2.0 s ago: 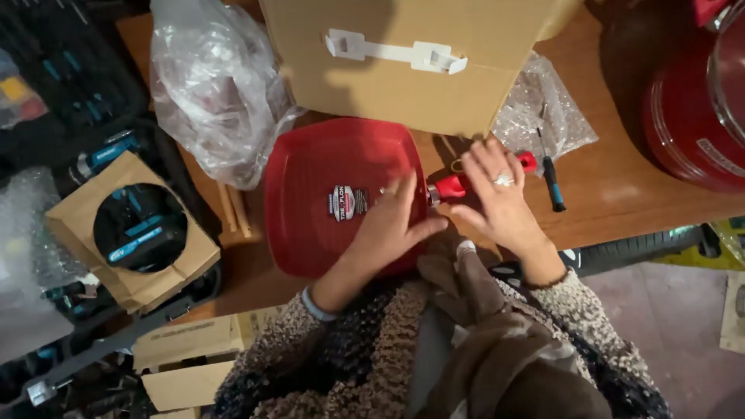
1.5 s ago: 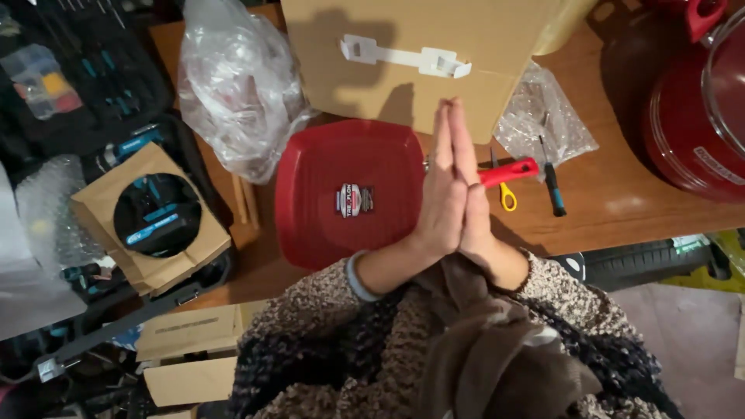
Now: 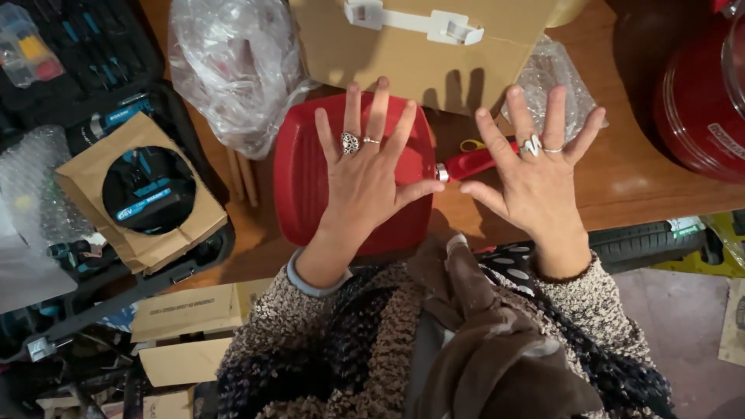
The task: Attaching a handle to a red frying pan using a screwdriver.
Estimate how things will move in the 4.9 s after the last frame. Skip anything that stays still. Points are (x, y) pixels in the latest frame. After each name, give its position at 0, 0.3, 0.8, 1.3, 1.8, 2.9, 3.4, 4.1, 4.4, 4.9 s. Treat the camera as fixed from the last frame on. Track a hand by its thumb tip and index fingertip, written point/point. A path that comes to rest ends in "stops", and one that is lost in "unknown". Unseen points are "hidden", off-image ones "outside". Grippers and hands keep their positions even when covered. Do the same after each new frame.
red square frying pan: (352, 176) (352, 176) (346, 173) (344, 171) (344, 169) (410, 158) (386, 172) (451, 170) (451, 170) (490, 163)
left hand: (445, 186)/(409, 100) (446, 190)/(411, 105) (438, 223)/(418, 177) (429, 211)/(415, 174) (427, 212)/(415, 168) (390, 194)/(416, 145) (374, 138)/(407, 113) (450, 158)/(436, 108) (447, 148)/(436, 96) (463, 174)/(468, 119)
right hand: (457, 185)/(481, 112) (459, 186)/(483, 114) (484, 173)/(478, 134) (477, 176)/(476, 150) (477, 177)/(478, 150) (574, 89)/(529, 54) (509, 25)/outside (492, 79)/(507, 4) (490, 30)/outside (494, 26)/outside

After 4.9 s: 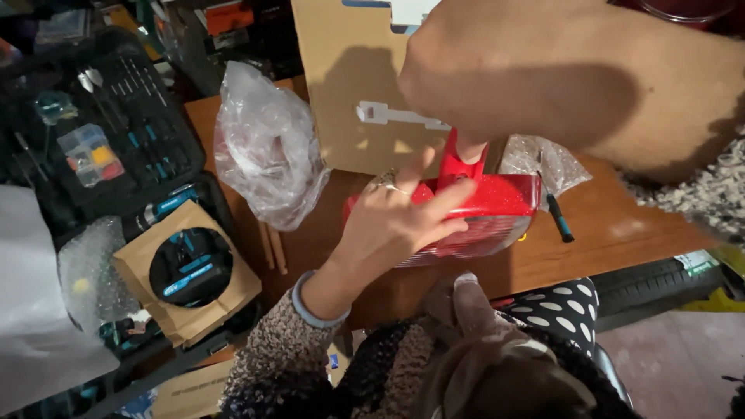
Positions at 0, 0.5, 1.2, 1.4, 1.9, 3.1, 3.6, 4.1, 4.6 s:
red square frying pan: (468, 218) (472, 229) (465, 231) (458, 232) (447, 237) (445, 227) (442, 228) (442, 230) (447, 234)
red pan handle: (463, 151) (495, 101) (483, 92) (480, 90) (484, 99) (499, 99) (478, 97) (468, 101) (492, 105)
left hand: (462, 228)/(460, 185) (470, 232)/(492, 187) (460, 222)/(472, 188) (459, 216)/(469, 183) (462, 233)/(475, 190) (461, 231)/(441, 182) (463, 234)/(436, 139) (461, 237)/(448, 141) (461, 228)/(463, 176)
right hand: (466, 126)/(482, 96) (488, 149)/(509, 147) (460, 135)/(405, 106) (482, 173)/(581, 54) (469, 170)/(460, 132) (494, 136)/(491, 100) (475, 142)/(472, 109) (462, 153)/(458, 114) (472, 175)/(466, 139)

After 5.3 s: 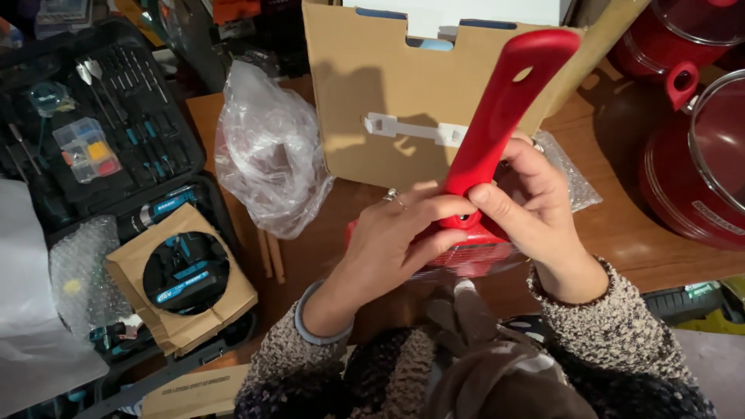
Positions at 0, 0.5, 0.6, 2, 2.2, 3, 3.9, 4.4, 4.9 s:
red square frying pan: (456, 248) (456, 249) (456, 249) (475, 238) (474, 241) (470, 243) stops
red pan handle: (501, 116) (488, 120) (486, 118) (507, 143) (507, 140) (509, 142) stops
left hand: (458, 234)/(464, 201) (457, 230)/(467, 205) (456, 231)/(468, 205) (469, 245)/(480, 220) (472, 244)/(483, 217) (470, 246)/(474, 216) stops

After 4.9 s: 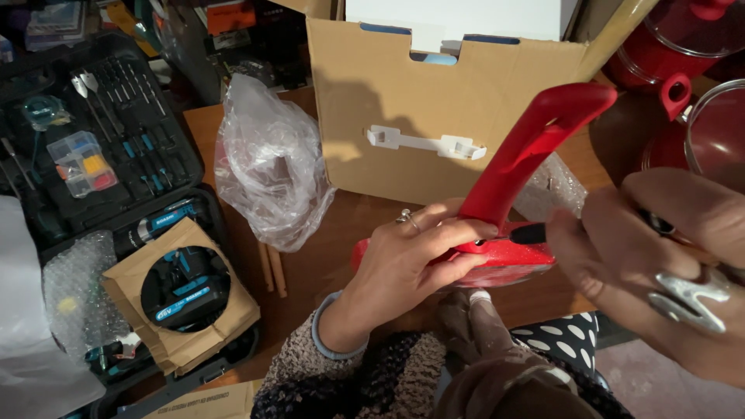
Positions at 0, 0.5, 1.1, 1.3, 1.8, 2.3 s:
black and teal screwdriver: (544, 233) (542, 231) (539, 233) (535, 234) (532, 233) (528, 229)
left hand: (479, 260)/(485, 230) (480, 261)/(486, 229) (482, 262)/(488, 232) (479, 259)/(485, 231) (480, 259)/(486, 228) (478, 256)/(467, 219)
right hand: (597, 265)/(595, 222) (623, 258)/(576, 215) (632, 244)/(580, 216) (614, 247)/(576, 221) (576, 281)/(535, 254) (586, 267)/(552, 235)

